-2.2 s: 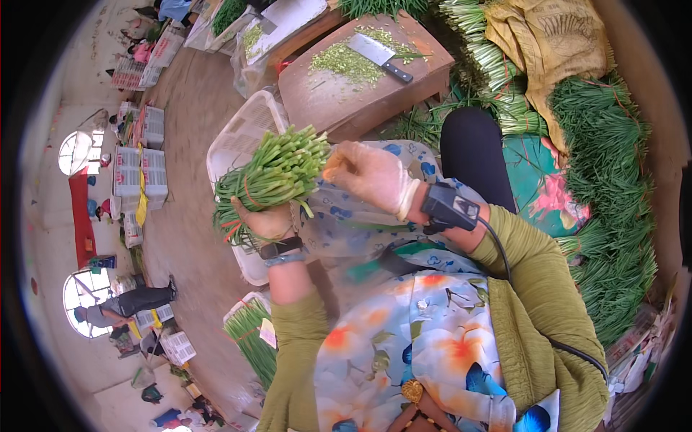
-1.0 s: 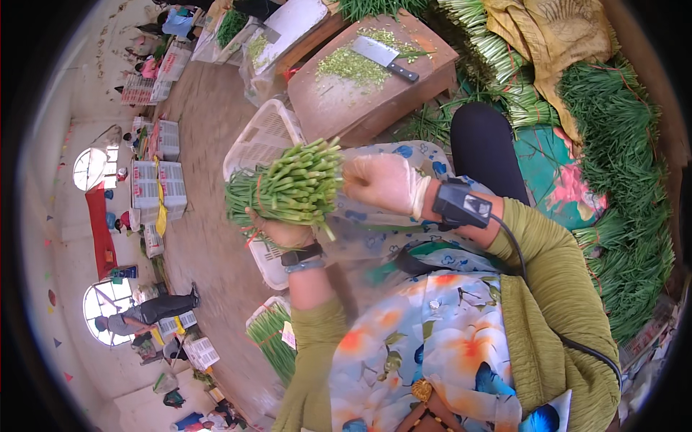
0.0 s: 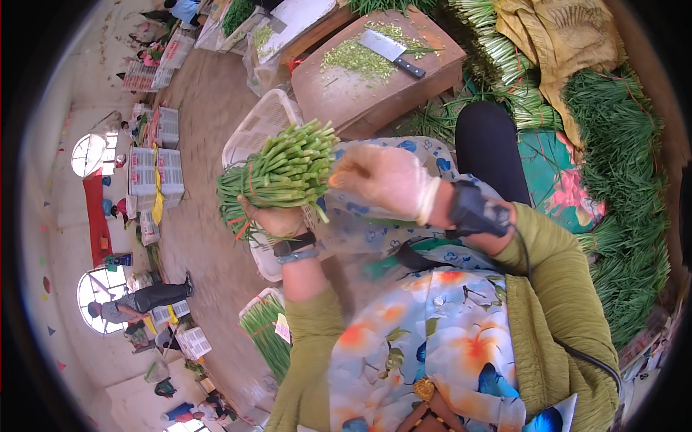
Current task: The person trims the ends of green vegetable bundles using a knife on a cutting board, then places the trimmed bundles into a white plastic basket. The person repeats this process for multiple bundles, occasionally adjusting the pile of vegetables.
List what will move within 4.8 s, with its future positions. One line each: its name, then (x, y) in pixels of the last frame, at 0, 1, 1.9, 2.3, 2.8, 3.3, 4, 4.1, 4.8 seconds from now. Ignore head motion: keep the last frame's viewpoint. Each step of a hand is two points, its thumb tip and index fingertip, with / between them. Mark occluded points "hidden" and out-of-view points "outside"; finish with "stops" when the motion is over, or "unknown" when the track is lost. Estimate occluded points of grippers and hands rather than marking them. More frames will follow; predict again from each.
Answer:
bundle of green chives tied with red band: (274, 177) (320, 115) (356, 96) (308, 102) (314, 85) (317, 97) (316, 100) (320, 102) (317, 90)
left hand: (237, 196)/(253, 164) (337, 150)/(342, 130) (343, 148)/(321, 124) (321, 119)/(346, 96) (324, 132)/(332, 110) (330, 137)/(335, 112) (337, 138)/(336, 110) (336, 135)/(344, 110) (332, 132)/(338, 110)
right hand: (344, 186)/(354, 181) (332, 124)/(329, 101) (369, 129)/(366, 108) (353, 157)/(358, 93) (340, 117)/(340, 91) (377, 31)/(362, 24) (324, 34)/(330, 27) (335, 9)/(340, 6) (365, 19)/(331, 15)

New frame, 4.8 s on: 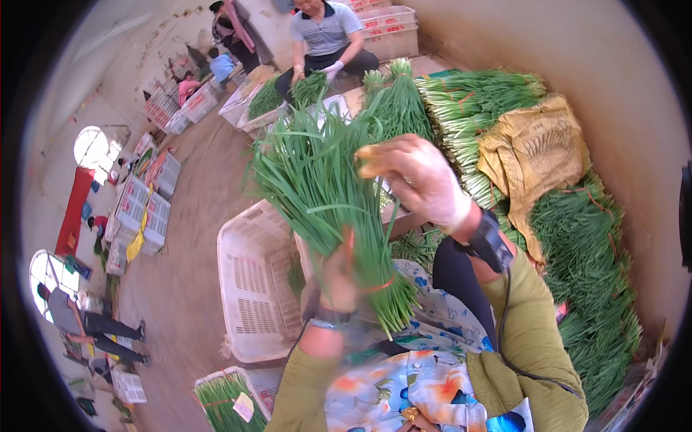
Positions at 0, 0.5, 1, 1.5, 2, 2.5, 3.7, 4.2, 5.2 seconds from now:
bundle of green chives tied with red band: (337, 211) (330, 218) (332, 219) (327, 214) (356, 218) (349, 218) (338, 229) (345, 232) (345, 249)
left hand: (343, 247)/(348, 230) (341, 257)/(347, 243) (332, 257)/(345, 242) (346, 235)/(350, 217) (358, 246)/(364, 230) (337, 235)/(348, 218) (364, 259)/(363, 243) (362, 254)/(366, 241) (341, 245)/(354, 239)
right hand: (395, 177)/(377, 170) (362, 184)/(359, 159) (361, 186)/(361, 176) (367, 268)/(369, 213) (371, 267)/(367, 230) (370, 213)/(365, 199) (365, 195)/(361, 191) (366, 201)/(369, 201) (434, 204)/(429, 189)

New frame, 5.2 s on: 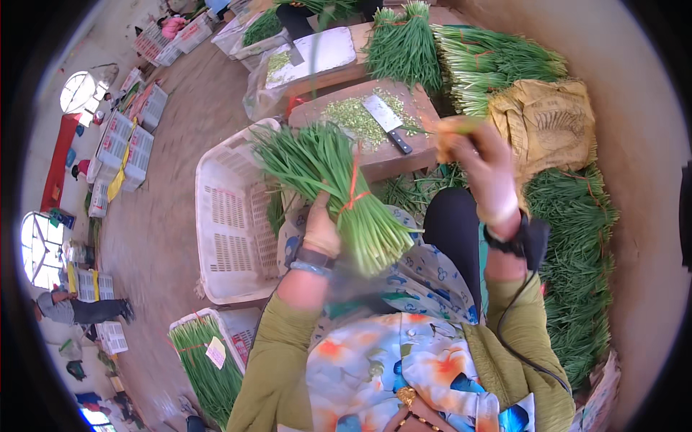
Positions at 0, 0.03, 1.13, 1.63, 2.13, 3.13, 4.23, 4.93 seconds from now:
bundle of green chives tied with red band: (333, 186) (332, 184) (347, 168) (348, 180) (344, 181) (344, 178) (342, 178) (346, 174)
left hand: (329, 181)/(344, 176) (328, 182)/(343, 177) (354, 195)/(356, 178) (344, 190)/(361, 183) (352, 199)/(356, 187) (359, 209)/(359, 194) (343, 195)/(346, 184) (351, 192)/(357, 184)
right hand: (448, 148)/(445, 131) (442, 148)/(440, 131) (373, 166)/(376, 171) (386, 169)/(386, 174) (454, 126)/(456, 115) (365, 173)/(354, 151) (424, 207)/(425, 199) (377, 213)/(372, 200)

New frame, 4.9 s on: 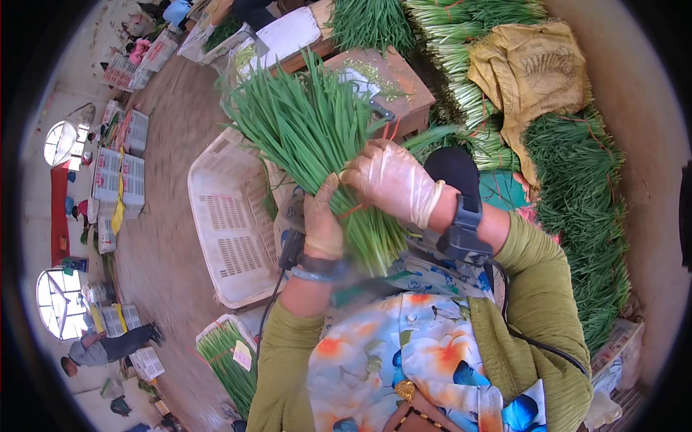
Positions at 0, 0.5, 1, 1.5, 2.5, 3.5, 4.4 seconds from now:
bundle of green chives tied with red band: (322, 157) (340, 165) (317, 157) (333, 154) (325, 145) (369, 158) (316, 154)
left hand: (330, 175)/(337, 164) (340, 180)/(354, 169) (324, 180)/(333, 163) (351, 184)/(350, 166) (319, 173)/(328, 159) (312, 188)/(311, 175) (326, 162)/(338, 148)
right hand: (361, 192)/(352, 179) (380, 118)/(374, 114) (475, 98)/(476, 88) (310, 130)/(309, 124) (354, 139)/(358, 116) (379, 173)/(373, 161) (370, 158)/(370, 138)

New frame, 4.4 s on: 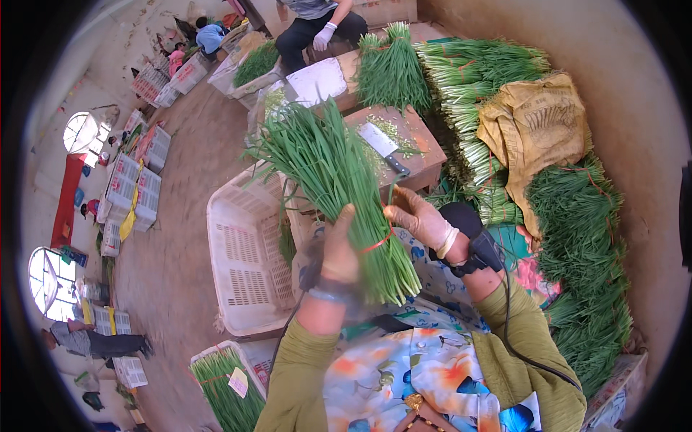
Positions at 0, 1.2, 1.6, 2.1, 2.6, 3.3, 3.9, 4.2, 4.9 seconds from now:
bundle of green chives tied with red band: (344, 200) (353, 197) (346, 193) (346, 190) (352, 196) (355, 196) (350, 220) (354, 177) (280, 139)
left hand: (353, 207)/(362, 197) (364, 217)/(355, 200) (336, 212)/(352, 197) (338, 207)/(338, 193) (347, 216)/(346, 202) (334, 212)/(351, 201) (308, 208)/(344, 205) (318, 215)/(305, 181) (288, 160)/(259, 134)
right hand: (390, 207)/(390, 190) (362, 132)/(365, 126) (375, 227)/(371, 206) (376, 194)/(371, 181) (373, 140)/(373, 132) (380, 227)/(377, 203) (372, 225)/(353, 184) (353, 206)/(364, 171) (422, 165)/(423, 158)

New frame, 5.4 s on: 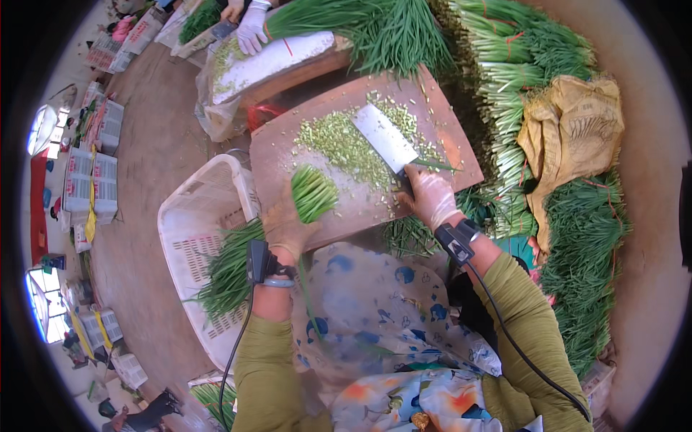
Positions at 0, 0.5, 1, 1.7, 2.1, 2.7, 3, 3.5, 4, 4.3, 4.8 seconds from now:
bundle of green chives tied with red band: (265, 235) (260, 239) (260, 241) (266, 233) (268, 231) (267, 275) (386, 383) (399, 273) (405, 283) (388, 305) (171, 261)
cleaver with black handle: (389, 146) (370, 144) (328, 175) (314, 166) (382, 139) (435, 201) stops
left hand: (316, 222)/(290, 181) (323, 206)/(297, 177) (324, 207)/(297, 178) (325, 204)/(300, 178) (306, 223)/(273, 176) (202, 305)/(241, 254) (367, 372)/(370, 360) (403, 333)/(391, 282) (407, 308)/(427, 290) (375, 326)/(412, 291) (188, 287)/(185, 263)
right hand: (404, 197)/(410, 173) (394, 178)/(395, 169) (363, 208)/(369, 208) (343, 198)/(344, 196) (392, 167)/(394, 154) (356, 308)/(346, 302) (404, 272)/(337, 317) (426, 354)/(418, 296) (429, 331)/(421, 280) (456, 348)/(437, 287) (425, 291)/(422, 272)

